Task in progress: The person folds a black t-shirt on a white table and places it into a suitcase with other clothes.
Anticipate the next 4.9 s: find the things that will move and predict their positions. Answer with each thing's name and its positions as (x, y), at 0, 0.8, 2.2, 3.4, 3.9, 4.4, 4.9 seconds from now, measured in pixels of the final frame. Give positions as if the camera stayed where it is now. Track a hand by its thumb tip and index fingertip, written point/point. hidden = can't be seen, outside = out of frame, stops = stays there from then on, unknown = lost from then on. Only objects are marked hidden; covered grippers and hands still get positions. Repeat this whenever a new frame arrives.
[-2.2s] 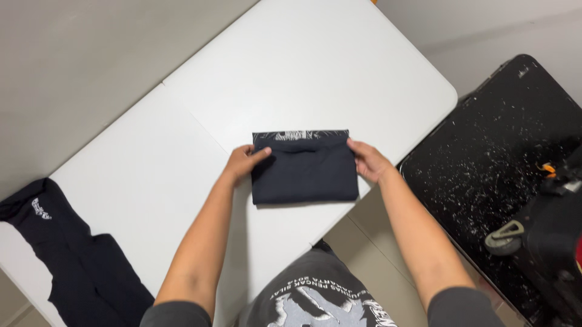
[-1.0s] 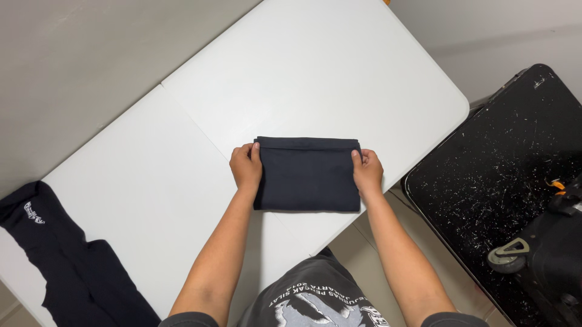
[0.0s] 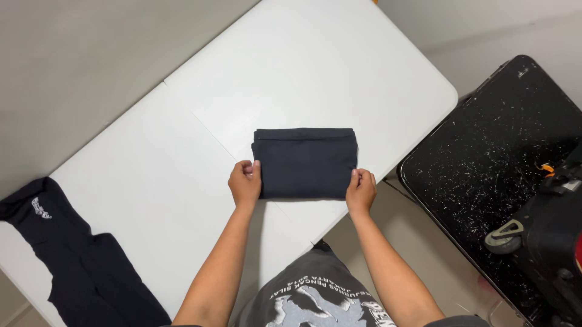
folded black t-shirt with dagger print: (305, 163) (311, 175) (315, 185) (319, 169) (328, 194) (330, 189) (315, 174)
left hand: (257, 162)/(253, 165) (297, 215)/(291, 222) (316, 129)/(311, 131) (259, 179)/(252, 175) (276, 194)/(274, 197) (273, 191)/(273, 198) (288, 149)/(268, 136)
right hand: (354, 172)/(356, 174) (354, 170)/(370, 160) (352, 137)/(353, 142) (348, 188)/(364, 192) (287, 166)/(279, 159) (277, 163)/(281, 156) (318, 188)/(319, 161)

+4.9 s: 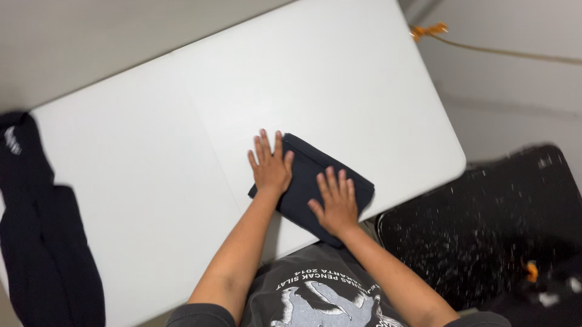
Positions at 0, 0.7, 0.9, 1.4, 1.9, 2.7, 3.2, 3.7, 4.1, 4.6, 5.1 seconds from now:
folded black t-shirt with dagger print: (312, 186) (321, 185) (321, 186) (320, 186) (332, 179) (291, 155) (312, 173) stops
left hand: (293, 153)/(277, 133) (279, 172)/(267, 178) (280, 177)/(268, 182) (292, 191)/(275, 169) (335, 175)/(343, 151) (250, 164)/(256, 167) (278, 149)/(264, 168) (265, 160)/(252, 158) (267, 176)/(260, 181) (308, 168)/(308, 146) (271, 142)/(264, 139)
right hand: (309, 201)/(320, 174) (354, 210)/(352, 210) (355, 211)/(349, 208) (360, 201)/(353, 198) (405, 170)/(381, 177) (326, 165)/(330, 157) (355, 155)/(362, 159) (359, 167)/(371, 166) (358, 181)/(363, 184) (310, 175)/(316, 152) (346, 144)/(351, 141)

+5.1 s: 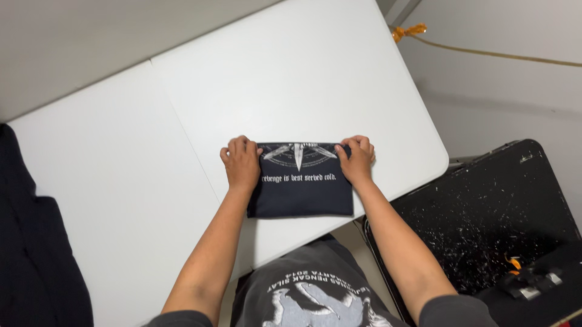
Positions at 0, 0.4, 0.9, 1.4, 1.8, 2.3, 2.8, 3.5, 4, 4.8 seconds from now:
folded black t-shirt with dagger print: (301, 180) (305, 188) (376, 153) (377, 137) stops
black tank top with tiger print: (32, 234) (32, 234) (32, 234) (32, 234) outside outside (166, 326) (43, 189) (53, 208) (133, 221)
left hand: (261, 149)/(254, 147) (270, 200)/(248, 185) (304, 206)/(287, 183) (189, 256)/(159, 252) (117, 301)/(116, 298) (56, 296)/(40, 285) (95, 239)/(95, 227) outside outside (114, 267)/(100, 247)
right hand: (336, 148)/(341, 146) (280, 224)/(282, 190) (356, 180)/(359, 148) (320, 170)/(343, 134) (196, 261)/(190, 237) (125, 281)/(95, 269) unknown

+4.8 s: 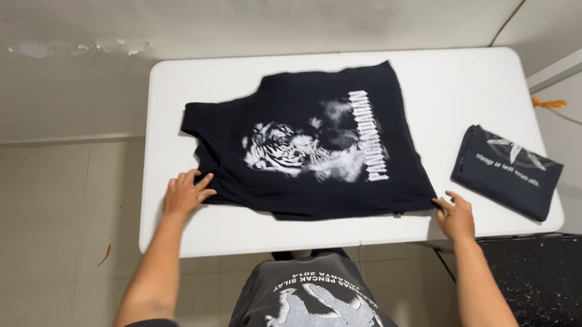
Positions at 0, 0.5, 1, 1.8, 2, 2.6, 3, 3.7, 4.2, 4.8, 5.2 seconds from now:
black tank top with tiger print: (314, 145) (309, 157) (328, 138) (328, 138) (328, 138) (305, 142) (310, 147) (349, 152) (334, 147) (317, 144) (316, 145)
left hand: (217, 194)/(212, 174) (215, 206)/(206, 191) (288, 151)/(277, 130) (313, 217)/(308, 189) (291, 237)/(292, 219) (282, 227)/(276, 223) (288, 203)/(278, 177) (240, 187)/(235, 179) (223, 180)/(221, 170) (214, 170)/(213, 162) (210, 175)/(214, 171)
right hand: (439, 211)/(435, 199) (402, 219)/(413, 207) (364, 152)/(379, 131) (393, 212)/(402, 188) (402, 240)/(404, 220) (417, 222)/(417, 214) (363, 204)/(383, 187) (256, 222)/(259, 224) (284, 201)/(283, 203) (237, 193)/(247, 185) (259, 204)/(258, 199)

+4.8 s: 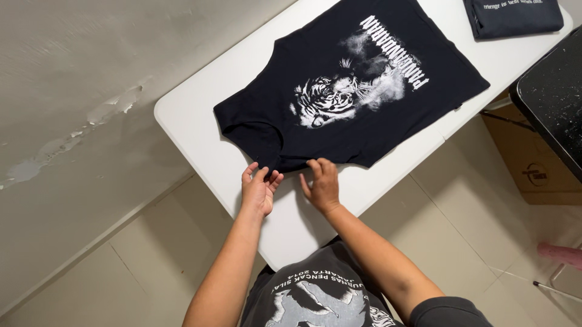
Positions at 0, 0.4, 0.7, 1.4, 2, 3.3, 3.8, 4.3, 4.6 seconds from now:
black tank top with tiger print: (346, 89) (344, 90) (335, 90) (333, 99) (330, 99) (326, 108) (334, 94) (372, 93) (373, 95)
left hand: (266, 169)/(257, 164) (265, 176)/(264, 171) (288, 190)/(280, 176) (293, 185)/(293, 185) (269, 204)/(267, 197) (346, 177)/(348, 190) (318, 170)/(319, 187) (248, 126)/(236, 129) (245, 126)/(240, 125)
right hand: (303, 174)/(309, 160) (323, 173)/(322, 168) (325, 175)/(329, 163) (327, 182)/(324, 175) (339, 177)/(335, 167) (397, 153)/(398, 143) (398, 141)/(399, 137) (274, 161)/(271, 140) (254, 169)/(255, 136)

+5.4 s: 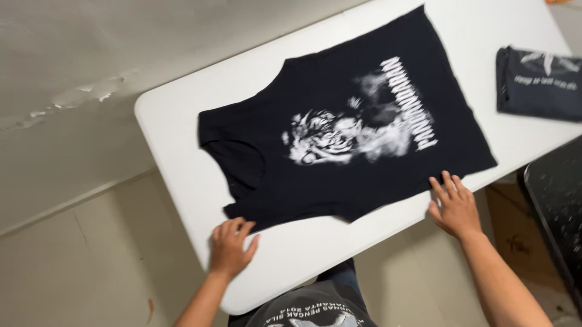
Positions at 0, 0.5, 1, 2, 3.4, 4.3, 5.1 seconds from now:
black tank top with tiger print: (344, 130) (311, 131) (312, 137) (334, 124) (336, 132) (311, 131) (310, 127)
left hand: (258, 237)/(252, 221) (322, 224)/(320, 212) (307, 188)/(304, 186) (237, 235)/(239, 226) (217, 218)/(214, 224) (328, 163)/(318, 148) (323, 187)/(303, 164)
right hand: (431, 203)/(433, 178) (458, 170)/(455, 159) (470, 128)/(463, 127) (331, 160)/(318, 152) (322, 199)/(310, 195) (434, 119)/(430, 101) (393, 153)/(395, 123)

